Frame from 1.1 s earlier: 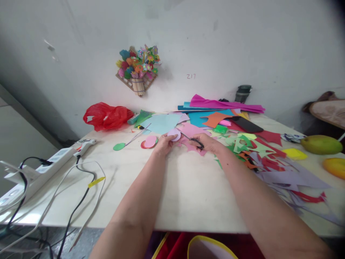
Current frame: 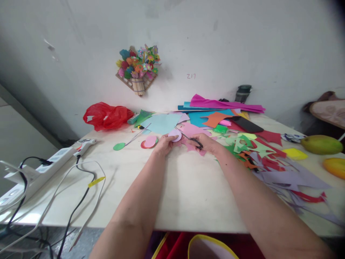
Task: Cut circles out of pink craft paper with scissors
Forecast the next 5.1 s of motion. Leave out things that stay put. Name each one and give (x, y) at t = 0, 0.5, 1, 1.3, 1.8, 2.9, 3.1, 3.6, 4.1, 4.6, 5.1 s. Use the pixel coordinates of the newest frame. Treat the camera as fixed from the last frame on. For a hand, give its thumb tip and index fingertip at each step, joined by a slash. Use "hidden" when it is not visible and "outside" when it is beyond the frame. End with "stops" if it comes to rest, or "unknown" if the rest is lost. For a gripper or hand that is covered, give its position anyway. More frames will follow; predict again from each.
right hand: (185, 143)/(192, 145) (185, 143)/(192, 145) (185, 142)/(190, 145) (184, 142)/(190, 145) (185, 141)/(192, 145) (184, 143)/(191, 145) (185, 143)/(193, 143) (190, 143)/(191, 142) (192, 143)/(193, 141) (193, 143)/(191, 141) (187, 139)/(186, 138)

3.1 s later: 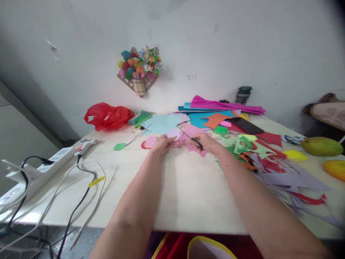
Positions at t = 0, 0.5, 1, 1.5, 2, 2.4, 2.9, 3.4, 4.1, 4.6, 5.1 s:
black-handled scissors: (192, 140) (191, 139) (191, 141) (192, 145) stops
lavender paper circle template: (174, 135) (176, 135) (180, 136) stops
right hand: (185, 143)/(193, 144) (190, 144)/(192, 143) (192, 143)/(193, 142) (193, 144)/(191, 142) (187, 139)/(186, 139) (187, 140)/(186, 140) (187, 140)/(187, 140) (187, 139)/(187, 141) (186, 139)/(187, 142) (186, 139)/(187, 142) (187, 140)/(185, 133)

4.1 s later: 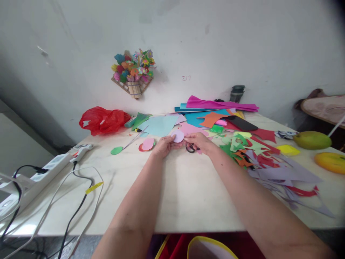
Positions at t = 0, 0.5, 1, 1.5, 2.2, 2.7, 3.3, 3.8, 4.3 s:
black-handled scissors: (190, 147) (190, 147) (190, 147) (190, 147) (190, 147) (190, 147) (190, 147) (187, 143) (190, 136)
lavender paper circle template: (178, 137) (178, 137) (178, 137) (179, 134) (180, 132) (182, 134) (179, 136) (173, 133) (172, 133)
pink paper circle: hidden hidden hidden (179, 139) (180, 138) (165, 141) (148, 144) stops
left hand: (176, 136)/(180, 137) (175, 136)/(180, 137) (177, 137)/(181, 138) (176, 135)/(181, 136) (178, 134)/(176, 131) (148, 137)/(146, 137) (179, 133)/(176, 139) (171, 132)/(168, 136) (170, 133)/(168, 134)
right hand: (183, 139)/(184, 142) (183, 139)/(184, 143) (184, 141)/(181, 133) (183, 138)/(180, 137) (184, 136)/(183, 135) (188, 137)/(185, 134) (186, 138)/(181, 133) (189, 145)/(190, 141) (194, 140)/(192, 135)

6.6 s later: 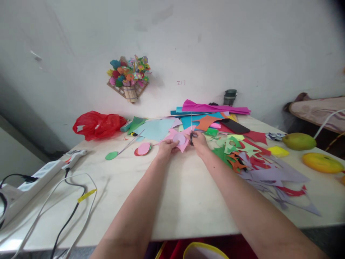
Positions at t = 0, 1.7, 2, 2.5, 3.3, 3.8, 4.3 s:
left hand: (181, 141)/(178, 143) (183, 143)/(178, 143) (181, 140)/(178, 144) (181, 140)/(177, 145) (177, 133)/(178, 138) (180, 137)/(180, 140) (181, 138)/(179, 140)

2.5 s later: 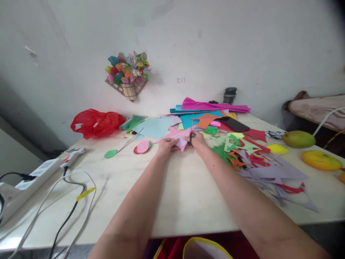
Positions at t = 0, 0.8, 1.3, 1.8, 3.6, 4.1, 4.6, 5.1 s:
black-handled scissors: (191, 133) (196, 130) (194, 132) (194, 132) (192, 131) (191, 132) (193, 137) (191, 142)
lavender paper circle template: (181, 142) (183, 137) (182, 139) (182, 140) (180, 140) (178, 140) (169, 137) (169, 137)
pink craft paper sheet: (180, 135) (178, 131) (177, 134) (177, 134) (179, 132) (179, 130) (171, 128) (171, 128)
left hand: (180, 139)/(176, 143) (176, 131)/(178, 137) (179, 135)/(179, 138) (181, 136)/(178, 138) (179, 137)/(177, 136) (179, 136)/(177, 135) (172, 135)/(170, 134) (172, 134)/(170, 133)
right hand: (182, 137)/(187, 134) (187, 131)/(192, 129) (185, 133)/(190, 131) (185, 133)/(189, 132) (182, 134)/(187, 131) (180, 133)/(187, 132) (188, 138)/(192, 142) (189, 144)/(192, 149)

